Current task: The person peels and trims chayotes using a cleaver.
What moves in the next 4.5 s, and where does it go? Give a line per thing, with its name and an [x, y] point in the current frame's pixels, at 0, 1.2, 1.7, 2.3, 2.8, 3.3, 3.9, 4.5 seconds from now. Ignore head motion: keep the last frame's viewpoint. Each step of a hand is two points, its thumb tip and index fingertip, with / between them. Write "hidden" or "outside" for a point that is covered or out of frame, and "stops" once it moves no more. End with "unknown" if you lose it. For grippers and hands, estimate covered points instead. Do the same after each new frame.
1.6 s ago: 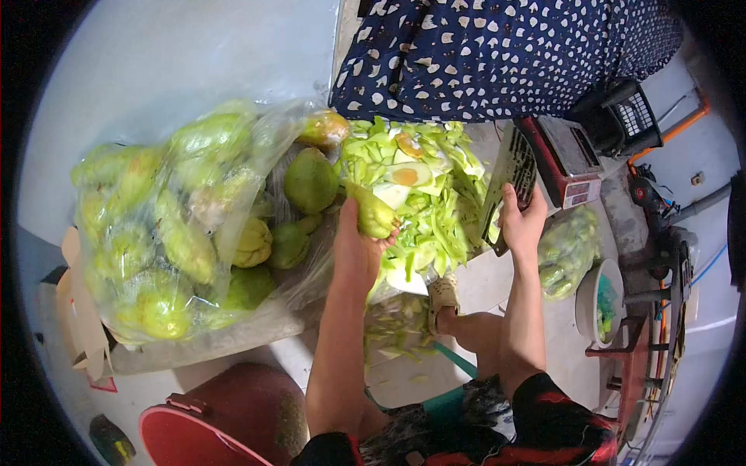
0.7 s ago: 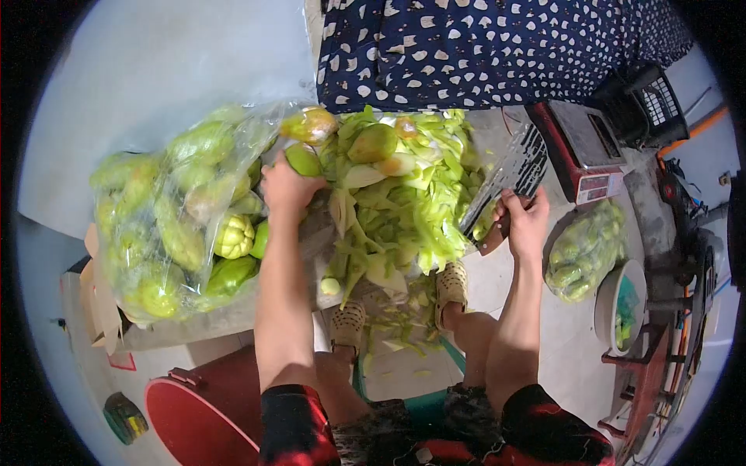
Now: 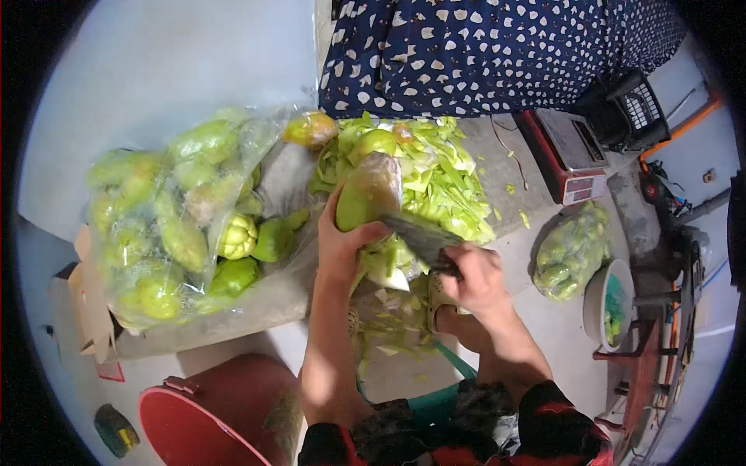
dark patterned cleaver: [422, 239] [421, 163] [476, 167] [516, 180] [525, 181] [509, 181] [515, 180] [421, 230]
large green chayote with a blemished end: [367, 196] [342, 219] [362, 205] [414, 148] [410, 139] stops
smooth green chayote: [274, 240] [274, 240] [274, 240] [274, 240] [274, 240] [274, 240] [318, 182] [379, 198]
left hand: [379, 225]/[356, 184] [326, 254]/[335, 195] [378, 229]/[342, 191] [422, 174]/[418, 126] [294, 221]/[289, 186] [248, 250]/[268, 196] [336, 215]/[319, 167] [400, 222]/[371, 176]
right hand: [441, 267]/[451, 251] [446, 201]/[450, 190] [475, 195]/[487, 201] [516, 185]/[519, 192] [526, 187]/[530, 188] [510, 186]/[514, 189] [516, 185]/[520, 190] [432, 247]/[444, 241]

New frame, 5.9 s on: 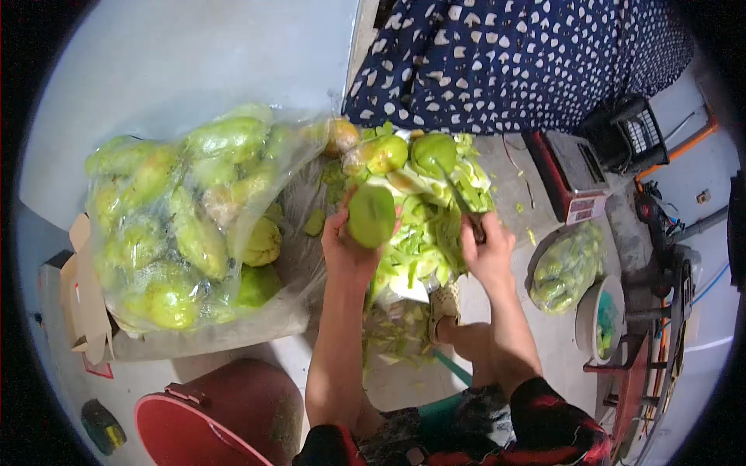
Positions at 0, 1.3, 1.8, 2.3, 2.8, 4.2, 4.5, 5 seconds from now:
dark patterned cleaver: [459, 198] [421, 235] [497, 213] [426, 253] [414, 266] [397, 270] [398, 263] [414, 246]
smooth green chayote: [372, 216] [389, 238] [382, 217] [397, 218] [401, 222] [384, 227] [386, 228] [378, 229]
left hand: [343, 214]/[358, 194] [408, 250]/[386, 215] [391, 232]/[386, 192] [418, 236]/[388, 193] [418, 234]/[389, 197] [356, 211]/[387, 210] [355, 216]/[390, 214] [351, 212]/[377, 199]
right hand: [467, 226]/[473, 226] [439, 251]/[446, 253] [498, 230]/[504, 233] [453, 268]/[458, 265] [445, 269]/[451, 274] [419, 276]/[425, 277] [422, 273]/[424, 265] [431, 270]/[434, 247]

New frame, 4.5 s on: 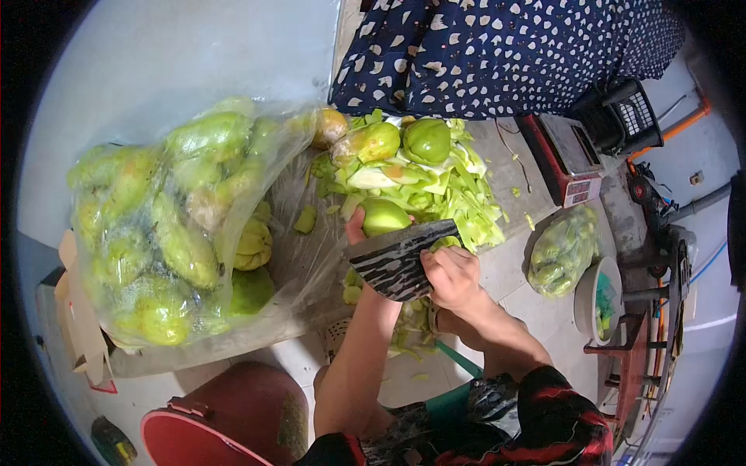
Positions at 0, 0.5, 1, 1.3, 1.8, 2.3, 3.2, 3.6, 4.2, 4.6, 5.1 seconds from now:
dark patterned cleaver: [399, 259] [414, 239] [421, 239] [425, 231] [433, 228] [438, 213] [411, 248] [419, 232] [430, 231] [448, 202] [419, 241]
smooth green chayote: [384, 221] [375, 224] [382, 224] [390, 226] [394, 226] [393, 224] [385, 208] [381, 215] [389, 220] [384, 214] [381, 206]
left hand: [349, 210]/[386, 206] [345, 207]/[373, 191] [352, 210]/[372, 196] [363, 211]/[386, 193] [367, 209]/[399, 191] [359, 211]/[399, 194] [357, 201]/[394, 186] [352, 201]/[383, 184] [365, 206]/[388, 189] [357, 205]/[389, 184] [349, 198]/[380, 181]
right hand: [424, 268]/[427, 259] [432, 264]/[435, 239] [441, 264]/[444, 244] [447, 257]/[452, 243] [454, 254]/[460, 240] [452, 246]/[461, 233] [437, 252]/[443, 253] [441, 252]/[444, 242] [452, 254]/[460, 240] [463, 227]/[472, 226] [447, 256]/[450, 245]

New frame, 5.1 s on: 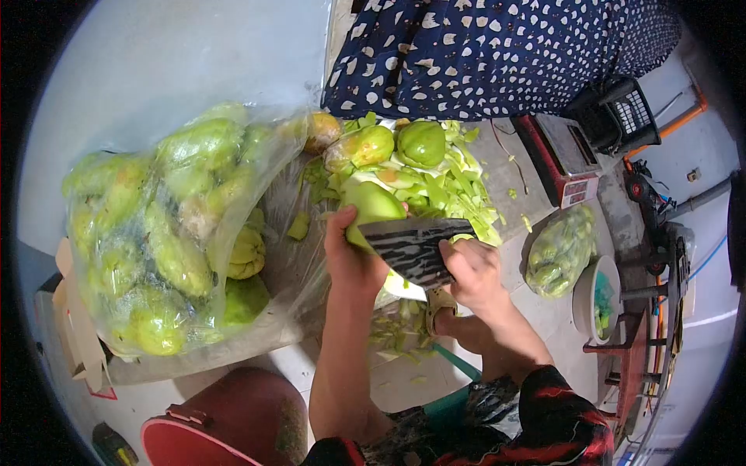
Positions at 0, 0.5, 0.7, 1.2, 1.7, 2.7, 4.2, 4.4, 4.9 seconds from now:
dark patterned cleaver: [414, 248] [411, 254] [426, 229] [435, 211] [433, 214] [434, 222] [426, 226] [428, 243] [432, 235]
smooth green chayote: [374, 213] [385, 213] [376, 223] [387, 231] [373, 215] [381, 225] [378, 218] [378, 218] [384, 228]
left hand: [341, 205]/[374, 187] [359, 209]/[392, 195] [346, 210]/[370, 189] [362, 223]/[393, 202] [347, 203]/[370, 190] [355, 212]/[376, 194] [357, 201]/[372, 188] [349, 205]/[372, 189] [349, 207]/[386, 190]
right hand: [442, 263]/[445, 252] [438, 261]/[443, 259] [449, 259]/[450, 236] [457, 240]/[460, 230] [459, 245]/[466, 236] [452, 252]/[456, 235] [447, 262]/[453, 243] [449, 266]/[455, 249] [454, 252]/[458, 245]

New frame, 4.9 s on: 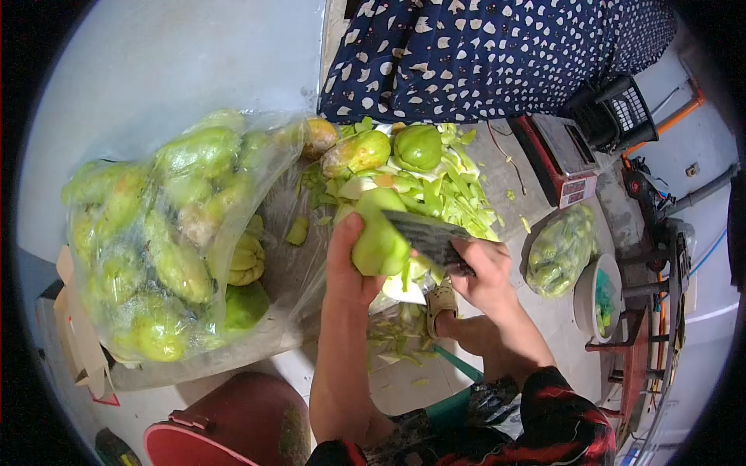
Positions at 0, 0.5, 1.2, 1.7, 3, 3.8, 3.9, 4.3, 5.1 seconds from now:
dark patterned cleaver: [429, 239] [424, 247] [420, 239] [421, 234] [410, 255] [401, 269] [401, 267] [415, 246] [426, 259]
smooth green chayote: [380, 233] [369, 223] [371, 230] [377, 235] [370, 221] [375, 224] [376, 224] [363, 228] [390, 225]
left hand: [345, 213]/[382, 196] [329, 204]/[365, 190] [339, 211]/[366, 191] [341, 214]/[371, 192] [332, 209]/[363, 197] [335, 216]/[380, 208] [335, 217]/[380, 209] [327, 214]/[357, 198] [352, 222]/[390, 197]
right hand: [451, 255]/[455, 248] [443, 260]/[450, 251] [440, 268]/[443, 244] [442, 263]/[447, 245] [439, 270]/[441, 259] [425, 269]/[432, 274] [425, 267]/[431, 274] [436, 264]/[436, 250] [445, 283]/[454, 258]

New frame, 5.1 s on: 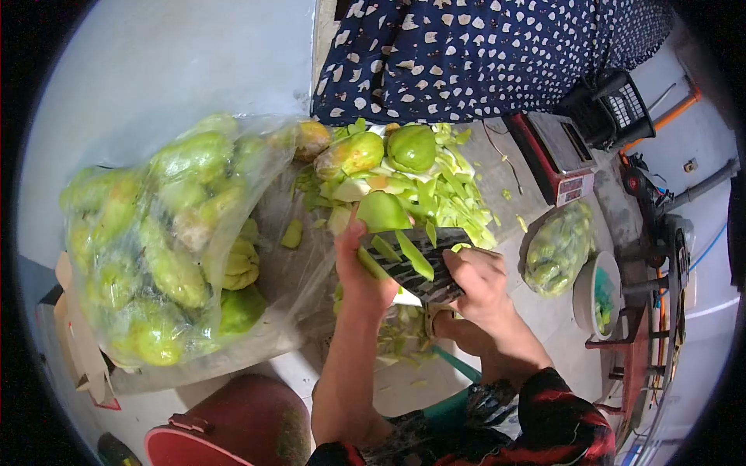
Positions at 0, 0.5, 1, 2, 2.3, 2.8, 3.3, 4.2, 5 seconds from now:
dark patterned cleaver: [417, 261] [425, 229] [420, 238] [416, 239] [417, 248] [427, 212] [406, 258] [420, 221] [426, 243]
smooth green chayote: [381, 227] [387, 241] [365, 225] [360, 226] [366, 229] [375, 228] [372, 216] [373, 224] [372, 223]
left hand: [342, 225]/[380, 199] [353, 237]/[388, 199] [325, 206]/[361, 190] [323, 213]/[357, 192] [337, 214]/[375, 191] [341, 213]/[379, 192] [345, 208]/[378, 195] [344, 208]/[365, 193] [342, 208]/[371, 192]
right hand: [437, 285]/[446, 259] [447, 261]/[452, 249] [442, 259]/[447, 246] [436, 265]/[436, 246] [437, 276]/[441, 248] [444, 231]/[456, 232] [431, 266]/[434, 258] [441, 253]/[445, 233] [446, 250]/[455, 243]

